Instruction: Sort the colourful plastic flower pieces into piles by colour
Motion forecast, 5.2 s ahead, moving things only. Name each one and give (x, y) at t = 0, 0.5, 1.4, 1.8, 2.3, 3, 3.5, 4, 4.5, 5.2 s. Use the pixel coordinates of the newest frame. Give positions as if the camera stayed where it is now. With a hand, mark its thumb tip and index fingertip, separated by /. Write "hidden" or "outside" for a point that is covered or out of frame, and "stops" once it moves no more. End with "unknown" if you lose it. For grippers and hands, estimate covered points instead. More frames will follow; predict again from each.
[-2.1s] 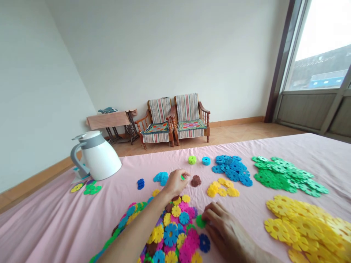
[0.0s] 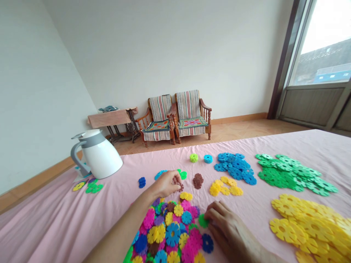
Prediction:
brown flower piece: (180, 187) (198, 189) stops
yellow flower piece: (188, 197) (188, 197) (188, 197) (187, 197) (227, 188) (223, 189) hidden hidden hidden hidden
yellow flower piece: (184, 195) (184, 195) (184, 195) (184, 195) (184, 195) (182, 199) (220, 186) (222, 187) hidden hidden
left hand: (179, 189)/(181, 186) (184, 195)/(187, 193) (133, 197)/(133, 200) (130, 197)/(129, 202) (130, 199)/(129, 201) (129, 200)/(130, 203) (133, 200)/(136, 201) (156, 216)/(162, 199) (154, 233)/(160, 222) (135, 200)/(136, 194)
right hand: (210, 224)/(206, 228) (211, 225)/(206, 228) (200, 203)/(193, 202) (194, 198)/(189, 201) (222, 187)/(218, 188) (187, 197)/(183, 202) (222, 188)/(217, 184) (215, 205)/(208, 205) (216, 207)/(212, 212) (214, 207)/(211, 213)

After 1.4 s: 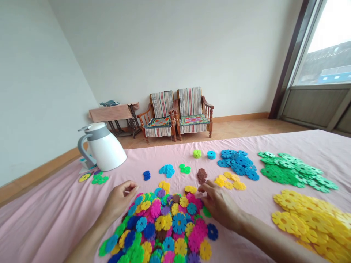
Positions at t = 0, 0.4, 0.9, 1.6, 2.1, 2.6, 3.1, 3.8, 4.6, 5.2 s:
yellow flower piece: (192, 190) (192, 190) (231, 182) (228, 183) hidden hidden hidden hidden hidden hidden
yellow flower piece: (188, 188) (188, 188) (188, 188) (188, 191) (225, 180) (227, 182) hidden hidden hidden hidden
pink flower piece: hidden hidden hidden hidden hidden hidden hidden (142, 198) (140, 196) (129, 192)
left hand: (141, 188)/(140, 191) (137, 188)/(135, 192) (136, 190)/(136, 192) (136, 191)/(136, 194) (140, 190)/(142, 192) (163, 206)/(168, 190) (163, 220)/(168, 211) (142, 190)/(142, 186) (140, 195)/(139, 194) (148, 219)/(149, 214)
right hand: (205, 195)/(198, 195) (200, 191)/(194, 193) (227, 182)/(222, 182) (192, 190)/(188, 194) (227, 182)/(222, 179) (220, 198)/(213, 197) (221, 199)/(216, 204) (219, 200)/(215, 205) stops

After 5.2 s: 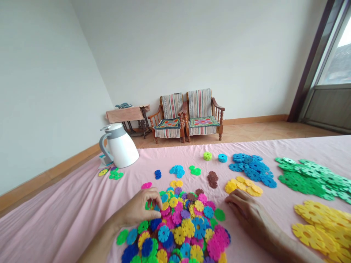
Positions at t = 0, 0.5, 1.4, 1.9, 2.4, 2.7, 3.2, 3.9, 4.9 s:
pink flower piece: hidden hidden (161, 203) (144, 187) (145, 186) (145, 186) (145, 186) (145, 186) hidden
pink flower piece: hidden hidden (181, 203) (181, 203) (181, 203) (180, 202) (145, 186) (145, 185) hidden
pink flower piece: hidden hidden hidden hidden hidden hidden (178, 216) (178, 213) (145, 187)
left hand: (160, 215)/(161, 210) (167, 208)/(171, 206) (171, 204)/(168, 206) (149, 182)/(145, 185) (179, 207)/(184, 198) (183, 207)/(185, 201) (148, 183)/(147, 183) (182, 223)/(184, 211) (158, 194)/(158, 193)

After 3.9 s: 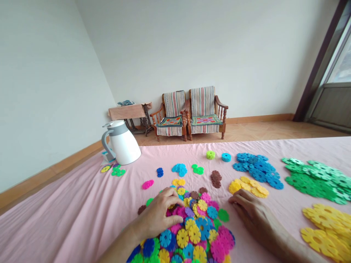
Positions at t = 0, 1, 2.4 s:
pink flower piece: (180, 212) (147, 185) (147, 185)
left hand: (184, 222)/(186, 210) (160, 192)/(160, 192) (160, 196)/(155, 198)

